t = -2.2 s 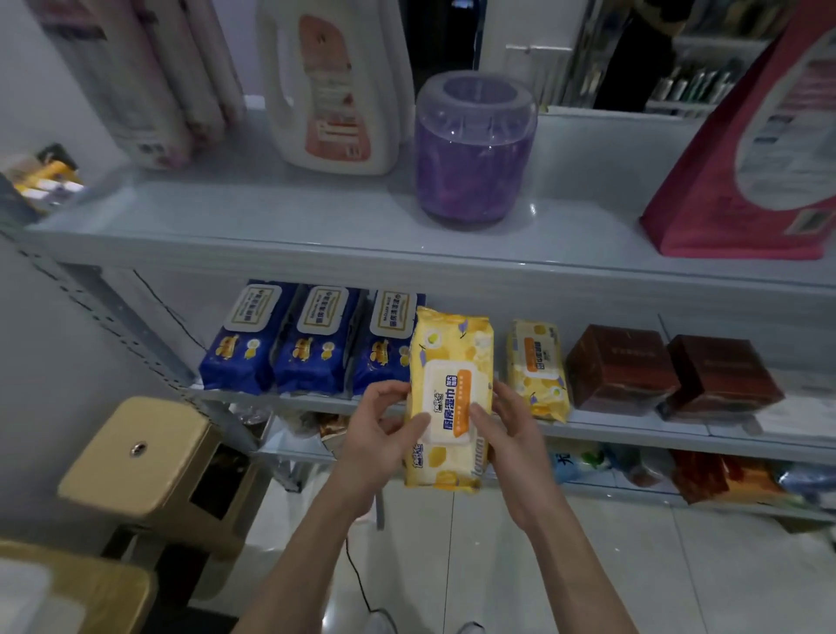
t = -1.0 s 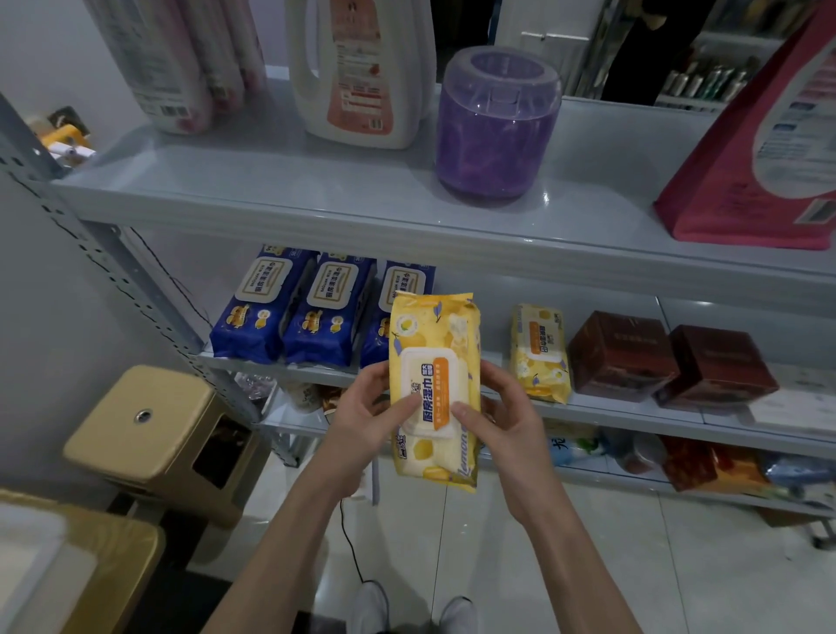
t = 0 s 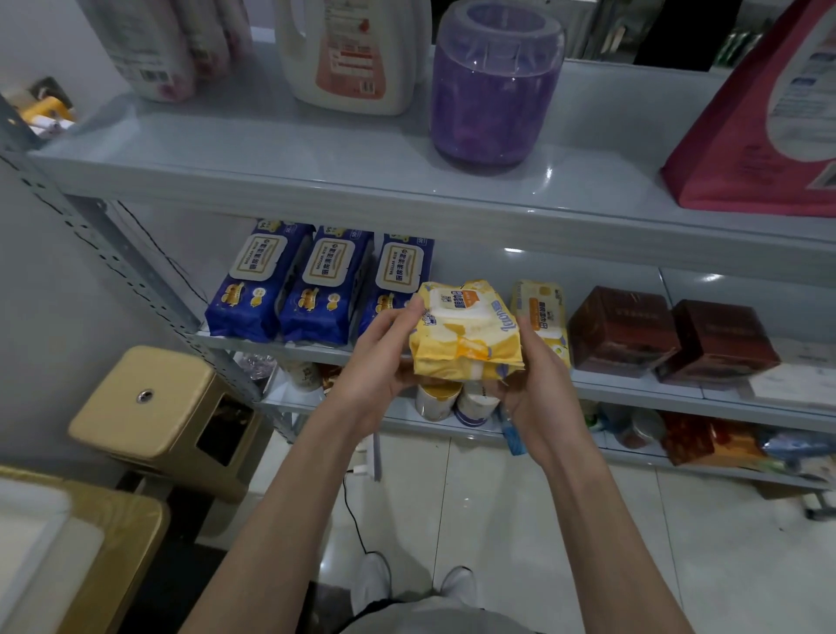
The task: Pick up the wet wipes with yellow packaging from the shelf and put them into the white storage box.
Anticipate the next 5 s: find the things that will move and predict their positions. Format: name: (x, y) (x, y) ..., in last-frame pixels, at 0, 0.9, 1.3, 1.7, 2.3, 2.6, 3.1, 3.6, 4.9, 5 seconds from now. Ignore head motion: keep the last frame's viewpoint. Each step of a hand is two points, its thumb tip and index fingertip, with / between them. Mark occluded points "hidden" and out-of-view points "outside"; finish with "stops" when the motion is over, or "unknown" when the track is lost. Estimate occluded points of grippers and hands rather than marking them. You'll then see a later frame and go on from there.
yellow wet wipes pack: (465, 329) (451, 325) (455, 337) (456, 358) (446, 362) (443, 352) (458, 349) (450, 352) (466, 343) (463, 341)
left hand: (419, 300)/(431, 315) (415, 325)/(417, 294) (443, 344)/(432, 310) (448, 362)/(431, 320) (438, 372)/(427, 330) (425, 341)/(427, 335) (434, 320)/(448, 319) (435, 334)/(437, 312) (444, 371)/(423, 326) (444, 370)/(420, 321)
right hand: (516, 318)/(486, 319) (487, 335)/(482, 314) (471, 332)/(478, 310) (463, 379)/(475, 338) (456, 390)/(467, 339) (461, 366)/(464, 328) (484, 338)/(475, 319) (480, 334)/(462, 325) (484, 368)/(494, 333) (482, 367)/(495, 331)

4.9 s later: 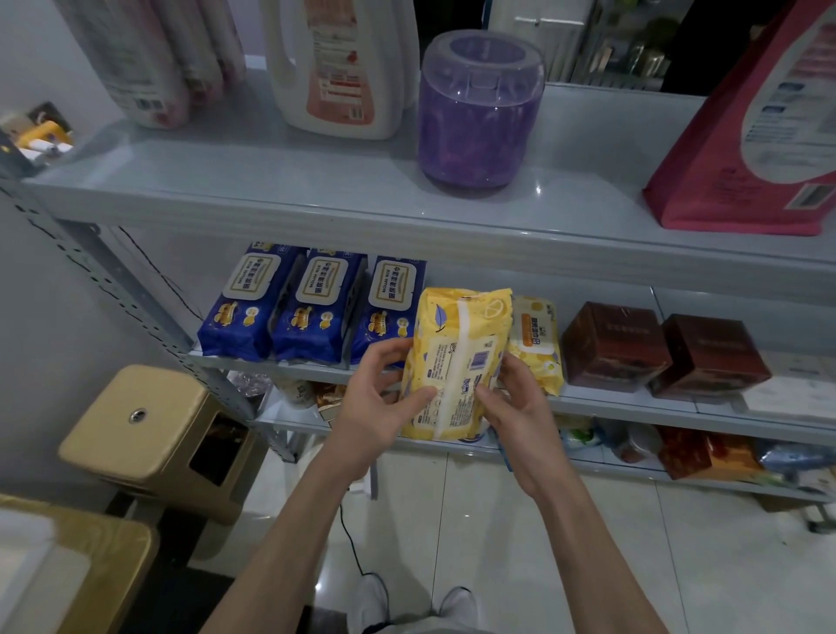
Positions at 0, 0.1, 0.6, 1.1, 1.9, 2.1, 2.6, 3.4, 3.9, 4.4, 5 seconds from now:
yellow wet wipes pack: (456, 362) (454, 361) (428, 361) (445, 370) (450, 355) (439, 355) (442, 356) (453, 371) (441, 373) (444, 361) (434, 375)
left hand: (434, 391)/(413, 346) (434, 390)/(410, 341) (417, 386)/(402, 349) (422, 383)/(405, 344) (415, 347)/(417, 331) (405, 344)/(415, 338) (431, 360)/(420, 325) (444, 400)/(430, 349) (426, 386)/(420, 341) (427, 364)/(422, 343) (407, 339)/(422, 353)
right hand: (475, 387)/(484, 352) (473, 387)/(485, 349) (452, 384)/(470, 346) (470, 369)/(487, 343) (483, 352)/(482, 333) (488, 346)/(471, 331) (449, 354)/(469, 331) (462, 384)/(467, 351) (449, 395)/(462, 342) (461, 370)/(465, 345) (454, 366)/(451, 344)

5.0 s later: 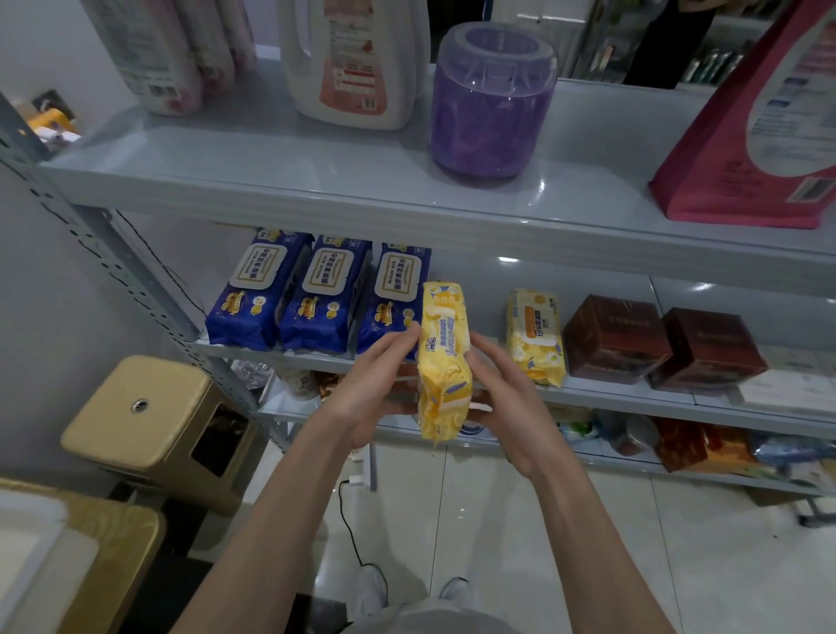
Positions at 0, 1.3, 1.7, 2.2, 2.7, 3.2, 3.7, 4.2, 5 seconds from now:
yellow wet wipes pack: (444, 361) (455, 359) (446, 354) (454, 344) (462, 364) (449, 352) (460, 351) (460, 354) (456, 330)
left hand: (419, 325)/(432, 340) (441, 367)/(428, 318) (424, 358)/(428, 323) (436, 318)/(441, 305) (453, 322)/(455, 320) (433, 338)/(426, 327) (442, 343)/(438, 314) (444, 338)/(442, 316) (439, 320)/(439, 305)
right hand: (464, 352)/(460, 331) (480, 364)/(468, 333) (471, 370)/(463, 328) (470, 344)/(461, 319) (476, 341)/(475, 317) (464, 371)/(471, 331) (485, 361)/(474, 325) (485, 354)/(479, 322) (482, 344)/(474, 308)

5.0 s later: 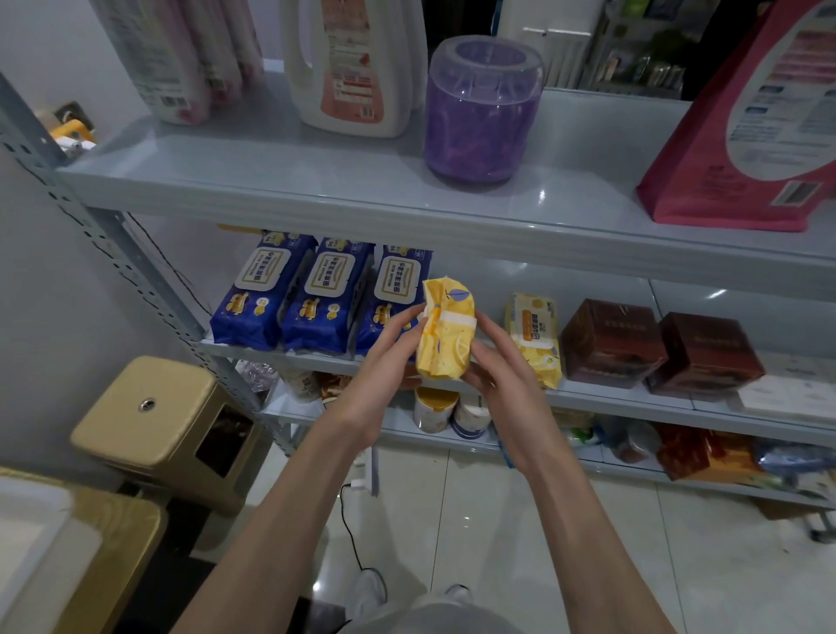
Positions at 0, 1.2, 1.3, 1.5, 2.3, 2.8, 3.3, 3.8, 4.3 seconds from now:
yellow wet wipes pack: (445, 328) (449, 353) (448, 358) (445, 366) (398, 397) (199, 456) outside outside outside
left hand: (428, 318)/(430, 304) (426, 353)/(412, 318) (427, 360)/(411, 317) (427, 361)/(412, 319) (381, 405)/(356, 360) (160, 481)/(114, 442) outside outside outside
right hand: (468, 340)/(464, 306) (483, 330)/(464, 330) (480, 338)/(468, 336) (463, 363)/(476, 343) (415, 400)/(425, 361) (197, 461)/(195, 413) outside outside outside

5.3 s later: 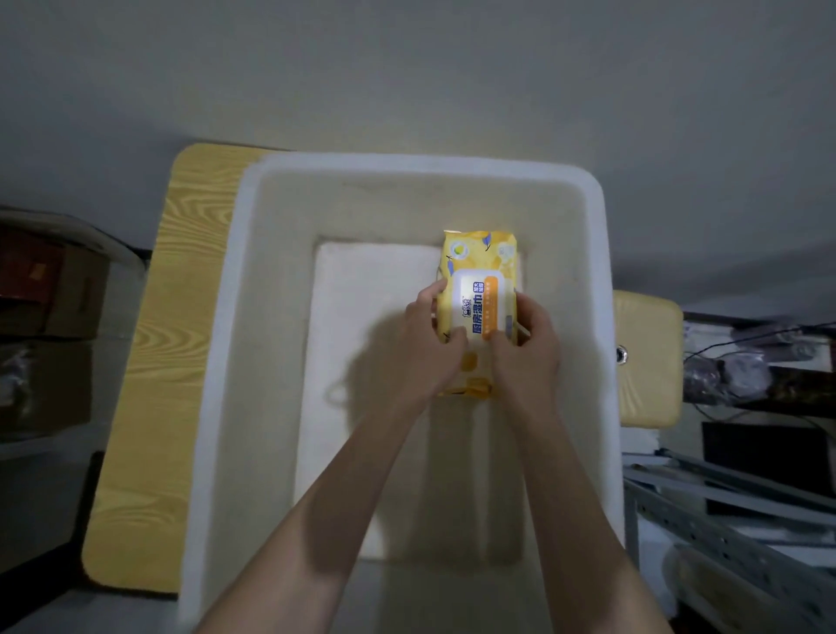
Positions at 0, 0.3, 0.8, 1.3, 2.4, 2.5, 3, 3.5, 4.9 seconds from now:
yellow wet wipes pack: (478, 312) (478, 312) (475, 311) (472, 294) (472, 294) (472, 294) (472, 294) hidden hidden
left hand: (461, 334)/(446, 283) (463, 336)/(449, 284) (466, 315)/(449, 281) (547, 399)/(508, 269) outside outside outside unknown
right hand: (496, 336)/(506, 296) (500, 341)/(507, 297) (513, 311)/(524, 279) (722, 384)/(731, 283) outside outside unknown

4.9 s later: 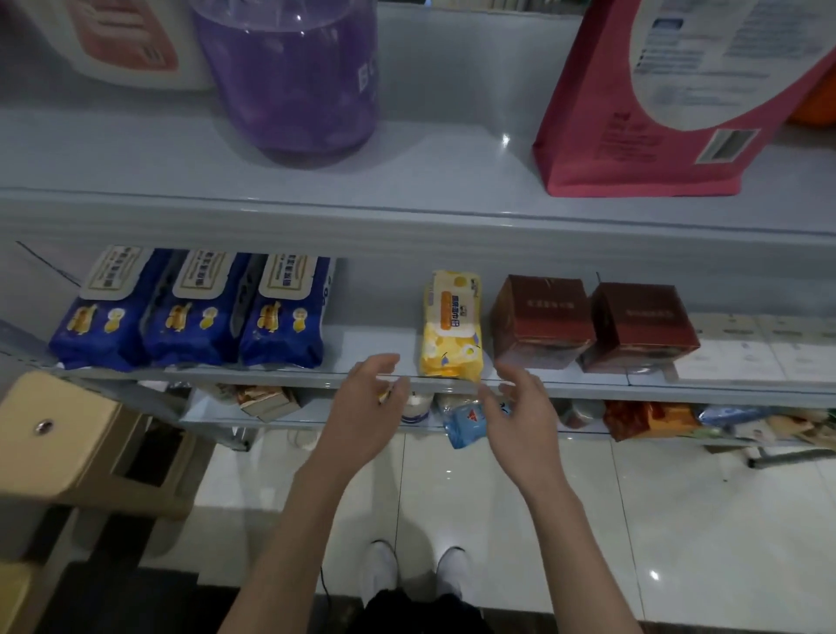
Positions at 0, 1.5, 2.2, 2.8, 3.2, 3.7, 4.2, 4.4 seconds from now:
yellow wet wipes pack: (452, 324) (449, 351) (451, 370) (450, 394) (430, 384) (425, 385) (454, 390) (456, 383)
left hand: (405, 373)/(399, 351) (442, 363)/(422, 356) (443, 409)/(422, 370) (428, 442)/(410, 411) (423, 420)/(406, 393) (415, 405)/(401, 386) (423, 419)/(414, 379) (425, 408)/(413, 375)
right hand: (482, 386)/(492, 361) (476, 347)/(478, 348) (482, 405)/(485, 371) (476, 450)/(482, 399) (454, 440)/(477, 394) (443, 438)/(466, 380) (494, 402)/(494, 377) (504, 400)/(490, 373)

